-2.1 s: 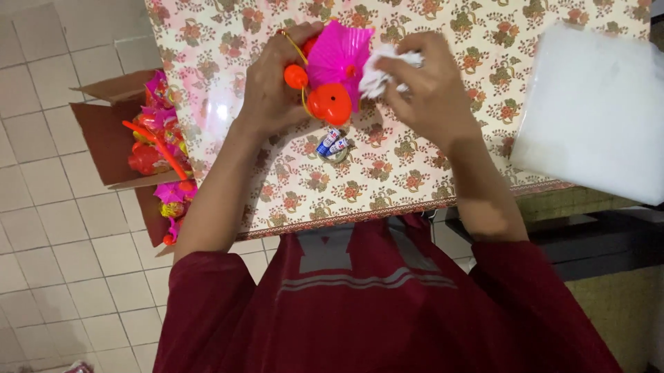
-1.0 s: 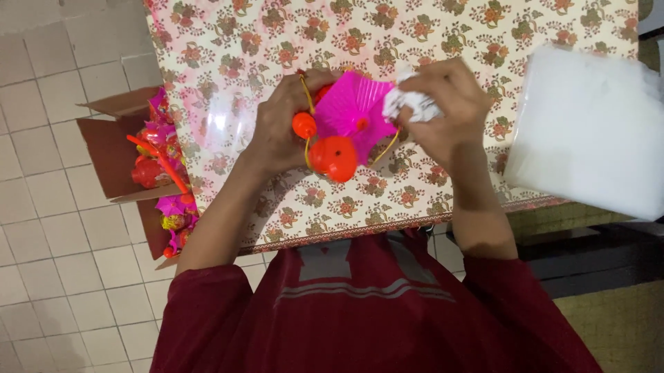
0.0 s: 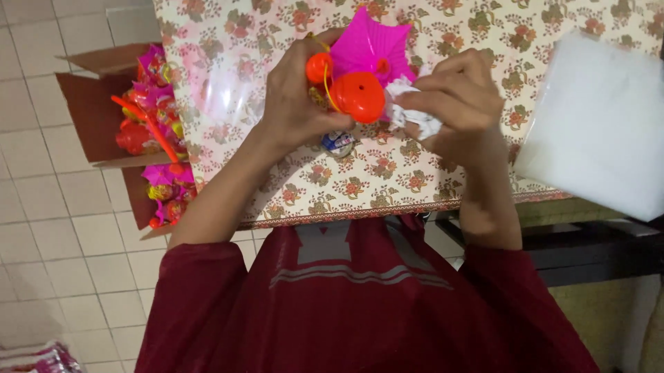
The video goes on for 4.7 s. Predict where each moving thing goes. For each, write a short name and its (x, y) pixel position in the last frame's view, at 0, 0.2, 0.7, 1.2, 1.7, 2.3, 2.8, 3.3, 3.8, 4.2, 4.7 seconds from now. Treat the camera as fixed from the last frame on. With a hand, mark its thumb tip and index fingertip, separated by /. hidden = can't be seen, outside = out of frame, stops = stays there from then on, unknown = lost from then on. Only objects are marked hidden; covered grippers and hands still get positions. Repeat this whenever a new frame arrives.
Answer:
red toy lantern with pink roof: (361, 70) (364, 78) (378, 130) (367, 78) (358, 64) (356, 62) (351, 71) (355, 72) (363, 77) (369, 100) (366, 103)
crumpled white cloth: (413, 107) (413, 102) (398, 101) (440, 81) (411, 90) (380, 114) (408, 87) (400, 95) (398, 101) (421, 81) (405, 79)
left hand: (360, 108)/(330, 59) (380, 115)/(339, 62) (365, 147)/(362, 103) (363, 112)/(341, 69) (374, 105)/(332, 49) (369, 93)/(329, 41) (371, 110)/(327, 36) (375, 116)/(329, 36) (368, 113)/(333, 52) (362, 132)/(365, 64) (355, 131)/(368, 63)
right hand: (390, 121)/(402, 100) (406, 89)/(397, 100) (404, 82)/(399, 86) (446, 73)/(451, 60) (415, 81)/(414, 65) (373, 113)/(368, 89) (410, 81)/(390, 65) (392, 82)/(393, 80) (398, 90)/(390, 89) (429, 78)/(420, 60) (413, 64)/(404, 60)

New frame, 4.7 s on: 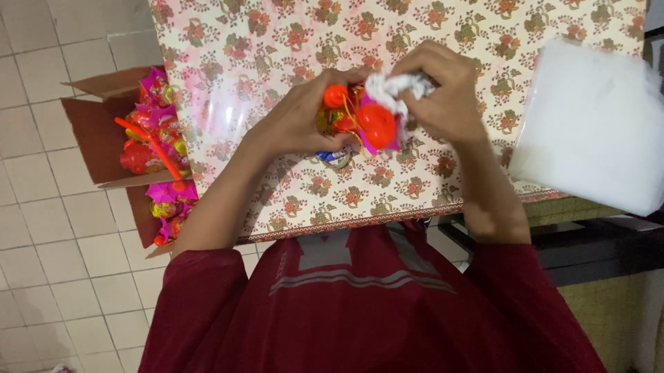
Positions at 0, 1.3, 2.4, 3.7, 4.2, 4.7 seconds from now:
red toy lantern with pink roof: (359, 117) (359, 65) (327, 71) (306, 76) (207, 152) (165, 184)
crumpled white cloth: (396, 91) (435, 73) stops
left hand: (349, 143)/(359, 80) (333, 78)/(313, 47) (249, 66)/(282, 76) (293, 87)/(279, 32) unknown
right hand: (402, 79)/(393, 75) (376, 89)/(400, 50) (360, 72)/(371, 40) (336, 95)/(343, 51) (173, 156)/(159, 138) unknown

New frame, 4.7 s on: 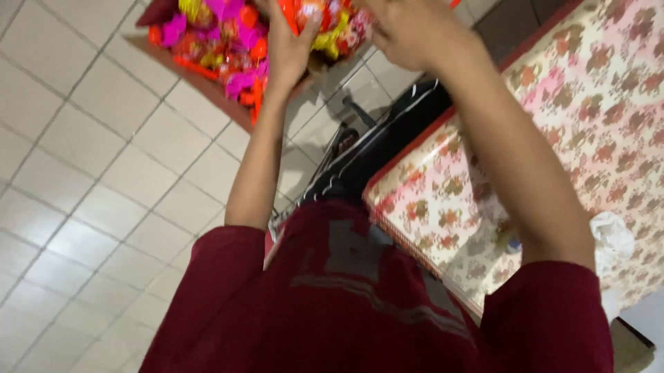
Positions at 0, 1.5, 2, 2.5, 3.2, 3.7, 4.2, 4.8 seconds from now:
red toy lantern with pink roof: (320, 15) (288, 68) hidden hidden hidden hidden hidden hidden
red toy lantern with pink roof: hidden hidden hidden (288, 37) outside outside outside outside
orange lantern handle: hidden hidden hidden (291, 71) (574, 155) outside outside outside
left hand: (317, 16)/outside (307, 84)/(290, 61) (301, 70)/(294, 55) (259, 50)/(284, 26) outside outside outside/(658, 138) outside

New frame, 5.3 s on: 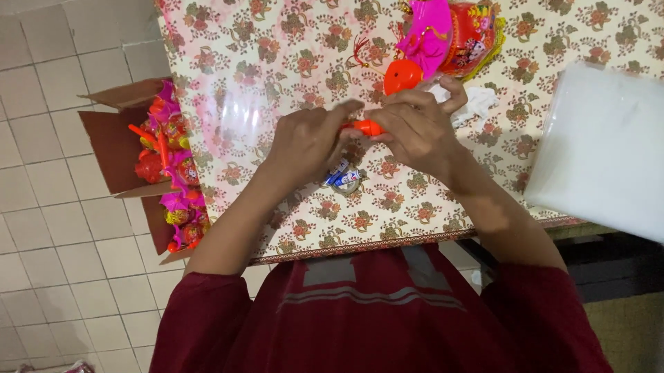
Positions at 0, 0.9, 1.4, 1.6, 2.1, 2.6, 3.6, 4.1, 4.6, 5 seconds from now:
orange lantern handle: (355, 127) (352, 127) (350, 126) (346, 126) (331, 108) (296, 83) (347, 116) (348, 119) (357, 124) (360, 133)
blue and white battery: (336, 174) (336, 174) (336, 174) (336, 174) (336, 174) (336, 174) (390, 111) (379, 120) hidden hidden
blue and white battery: (345, 179) (345, 179) (345, 179) (345, 179) (345, 179) (346, 178) (408, 121) (397, 127) (384, 132) (379, 133)
left hand: (360, 137)/(353, 116) (358, 127)/(347, 116) (353, 126)/(348, 116) (362, 143)/(349, 118) (343, 116)/(343, 87) (291, 83)/(303, 61) (353, 122)/(356, 101) (353, 125)/(359, 108) (361, 129)/(369, 113) (366, 140)/(374, 121)
right hand: (365, 138)/(367, 113) (361, 134)/(365, 110) (364, 123)/(364, 116) (366, 125)/(368, 116) (365, 123)/(366, 114) (333, 187)/(329, 157) (389, 120)/(402, 107) (382, 124)/(391, 113) (377, 134)/(379, 122) (382, 141)/(386, 137)

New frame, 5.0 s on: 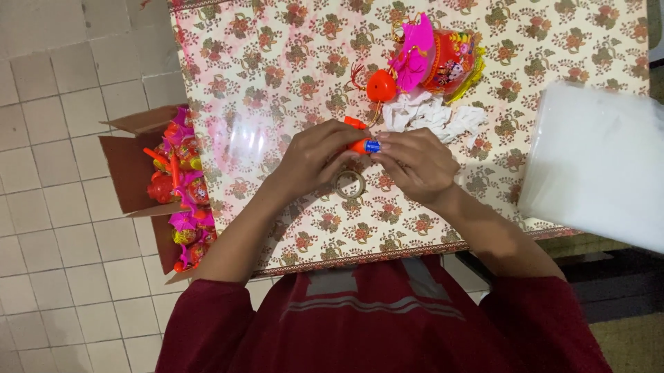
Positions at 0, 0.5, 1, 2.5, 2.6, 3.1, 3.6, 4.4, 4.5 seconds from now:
orange lantern handle: (356, 146) (360, 154) (353, 159) (342, 135) (339, 135) (342, 135) (334, 131) stops
blue and white battery: (375, 147) (382, 155) (377, 162) hidden hidden hidden hidden hidden hidden
left hand: (362, 153)/(369, 136) (356, 156)/(372, 142) (363, 172)/(369, 151) (350, 143)/(351, 120) (352, 146)/(350, 124) (343, 145)/(346, 125) (342, 140)/(335, 129) (342, 139)/(331, 123) (343, 141)/(330, 121)
right hand: (377, 153)/(380, 149) (370, 163)/(374, 148) (380, 172)/(370, 152) (352, 141)/(354, 127) (354, 143)/(354, 131) (354, 142)/(353, 128) (359, 133)/(359, 123) (365, 135)/(366, 118) (360, 135)/(364, 119)

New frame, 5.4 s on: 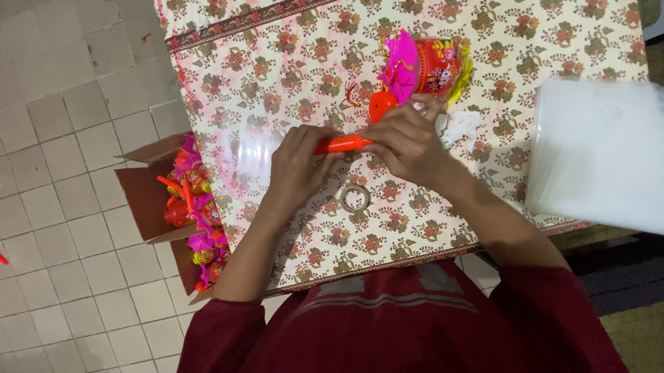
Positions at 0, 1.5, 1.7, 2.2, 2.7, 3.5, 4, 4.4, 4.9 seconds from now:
red toy lantern with pink roof: (432, 66) (423, 69) (434, 67) (415, 88) (407, 93) (426, 66) (416, 66) stops
orange lantern handle: (336, 145) (329, 120) (314, 115) (309, 121) (301, 117) (335, 135) (352, 146) (355, 150) (356, 141)
left hand: (343, 154)/(335, 131) (323, 141)/(325, 108) (313, 136)/(314, 106) (306, 142)/(308, 114) (300, 137)/(298, 111) (340, 141)/(328, 129) (353, 150)/(346, 138) (347, 152)/(344, 146) (345, 148)/(347, 138)
right hand: (361, 147)/(363, 137) (406, 99)/(440, 36) (402, 97)/(469, 36) (401, 115)/(458, 64) (431, 104)/(444, 61) (413, 86)/(439, 46) (353, 156)/(355, 131) (357, 157)/(360, 138) (358, 154)/(364, 131)

